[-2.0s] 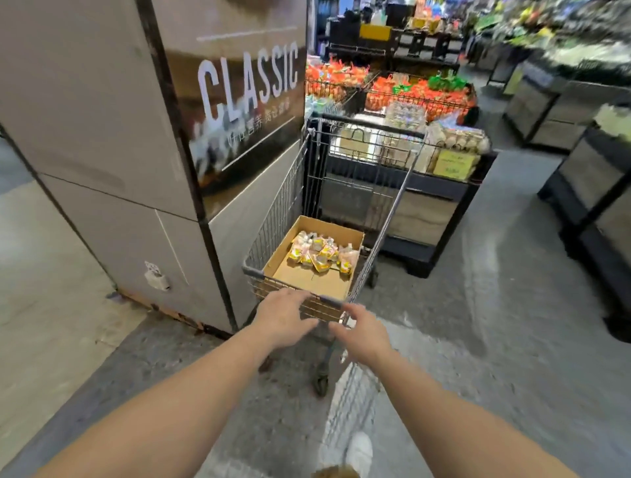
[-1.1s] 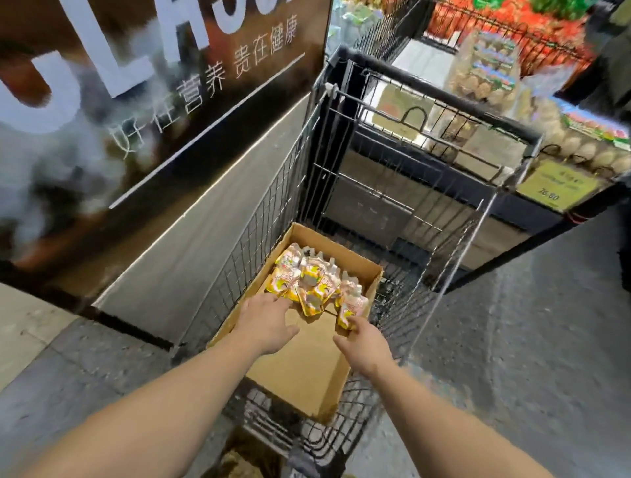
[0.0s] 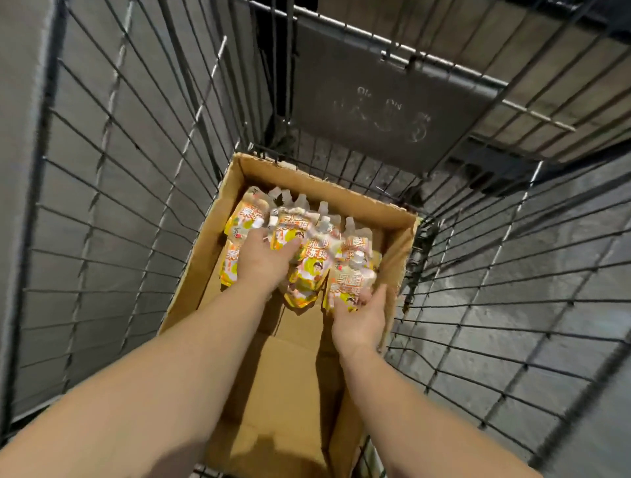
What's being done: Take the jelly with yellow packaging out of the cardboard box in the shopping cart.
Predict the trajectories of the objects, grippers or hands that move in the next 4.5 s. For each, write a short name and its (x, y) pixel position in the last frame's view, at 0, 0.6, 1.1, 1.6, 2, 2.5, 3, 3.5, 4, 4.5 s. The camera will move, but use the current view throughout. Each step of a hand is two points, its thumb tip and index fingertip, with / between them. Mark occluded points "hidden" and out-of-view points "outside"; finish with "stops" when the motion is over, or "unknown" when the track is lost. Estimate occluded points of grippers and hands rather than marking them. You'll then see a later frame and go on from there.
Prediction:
yellow jelly pouch: (290, 230) (280, 276) (226, 390) hidden hidden hidden hidden hidden hidden hidden
yellow jelly pouch: (348, 288) (346, 301) (299, 371) hidden hidden hidden hidden hidden hidden hidden
left hand: (297, 236)/(268, 229) (288, 295)/(282, 290) (247, 423)/(249, 374) unknown
right hand: (338, 299)/(382, 285) (336, 304)/(358, 298) (277, 385)/(294, 345) unknown

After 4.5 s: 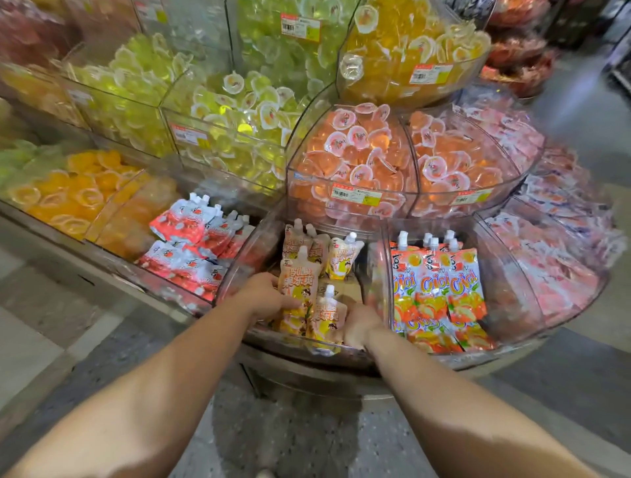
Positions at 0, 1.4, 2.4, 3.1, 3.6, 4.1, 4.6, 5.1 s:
yellow jelly pouch: (299, 284) (302, 299) hidden hidden hidden hidden hidden hidden
yellow jelly pouch: (327, 320) (349, 322) stops
left hand: (302, 306)/(295, 299) (360, 340)/(348, 305) (438, 329)/(412, 302) outside outside outside outside outside
right hand: (327, 335)/(341, 296) (363, 309)/(380, 261) (455, 343)/(474, 296) outside outside outside outside outside

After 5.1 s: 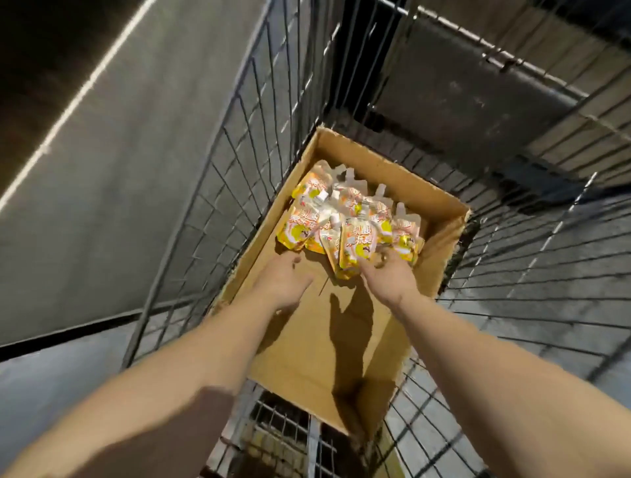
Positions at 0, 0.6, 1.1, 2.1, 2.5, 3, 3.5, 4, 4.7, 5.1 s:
yellow jelly pouch: (330, 237) (328, 251) (300, 275) hidden hidden hidden hidden hidden hidden hidden
yellow jelly pouch: (357, 243) (355, 256) (357, 284) hidden hidden hidden hidden hidden hidden hidden
left hand: (314, 274)/(300, 256) (340, 266)/(334, 259) (312, 297)/(297, 274) unknown
right hand: (356, 254)/(376, 251) (343, 268)/(349, 261) (334, 299)/(347, 290) unknown

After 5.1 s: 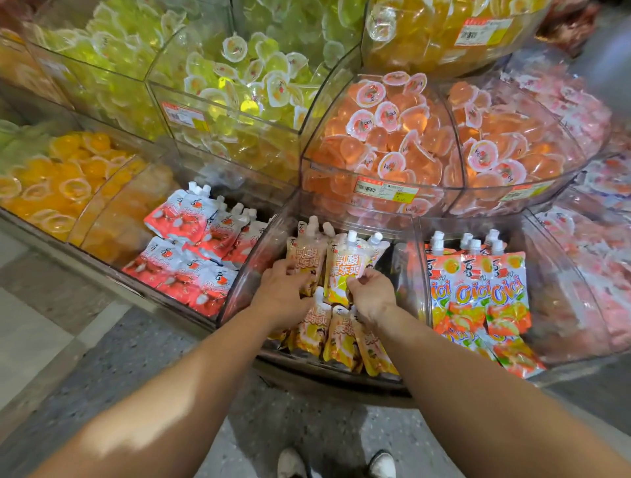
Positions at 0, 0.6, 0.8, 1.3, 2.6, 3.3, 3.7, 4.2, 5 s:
yellow jelly pouch: (306, 260) (329, 264) (347, 307) hidden hidden hidden hidden hidden hidden
left hand: (313, 296)/(312, 271) (360, 279)/(339, 274) (526, 321)/(487, 307) outside outside outside outside outside outside
right hand: (348, 278)/(349, 284) (380, 281)/(380, 258) (573, 346)/(569, 319) outside unknown

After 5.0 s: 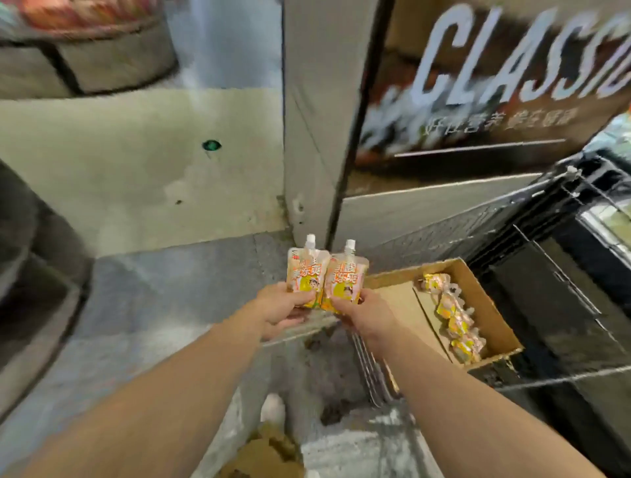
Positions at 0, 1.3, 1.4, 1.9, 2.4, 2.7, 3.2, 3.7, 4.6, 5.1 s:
yellow jelly pouch: (307, 276) hidden hidden hidden hidden hidden hidden outside hidden outside
yellow jelly pouch: (344, 281) hidden hidden hidden hidden outside hidden hidden hidden hidden

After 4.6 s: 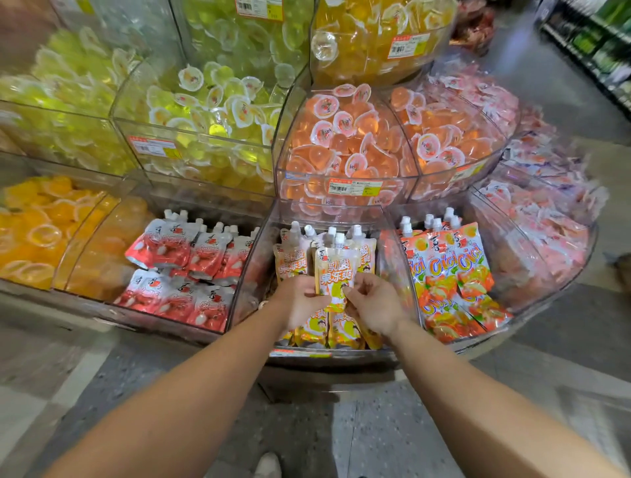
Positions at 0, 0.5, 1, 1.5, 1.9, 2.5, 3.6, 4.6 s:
yellow jelly pouch: (335, 276) (348, 274) (308, 275) (287, 265) (290, 262) hidden hidden hidden
left hand: (333, 295)/(334, 291) (309, 297)/(298, 273) (283, 296)/(290, 291) (286, 305)/(281, 276) (297, 289)/(290, 279) outside outside outside
right hand: (346, 289)/(350, 290) (358, 287)/(360, 289) (315, 286)/(318, 286) (292, 286)/(299, 282) (327, 275)/(326, 267) outside outside outside

